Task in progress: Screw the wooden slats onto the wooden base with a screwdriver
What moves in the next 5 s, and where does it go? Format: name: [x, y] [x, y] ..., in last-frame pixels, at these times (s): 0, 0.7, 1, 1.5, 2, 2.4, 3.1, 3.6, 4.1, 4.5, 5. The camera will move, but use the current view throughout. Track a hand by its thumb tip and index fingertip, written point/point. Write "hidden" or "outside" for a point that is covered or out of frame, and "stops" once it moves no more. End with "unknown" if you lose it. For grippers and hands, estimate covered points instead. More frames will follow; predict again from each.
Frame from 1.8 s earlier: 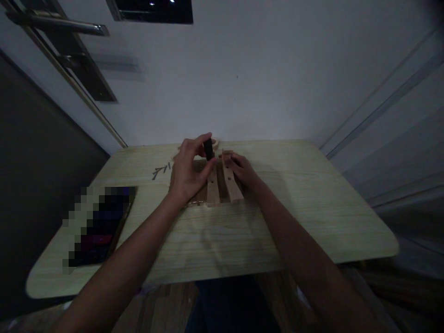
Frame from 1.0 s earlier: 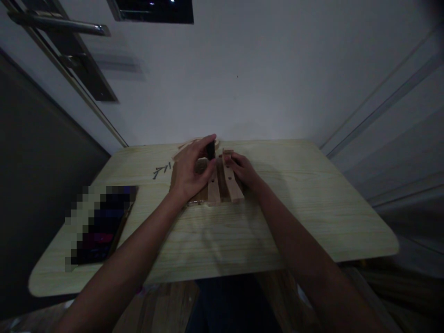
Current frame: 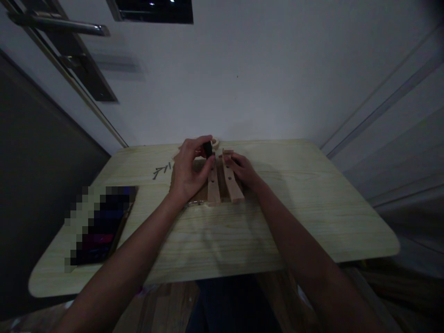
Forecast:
left hand: [216, 159]/[210, 137] [217, 160]/[212, 137] [215, 161]/[210, 135] [217, 160]/[211, 139] [215, 161]/[210, 136] [217, 160]/[210, 136] [218, 161]/[208, 136] [215, 161]/[208, 131] [218, 162]/[209, 134] [217, 163]/[210, 135] [215, 161]/[205, 129]

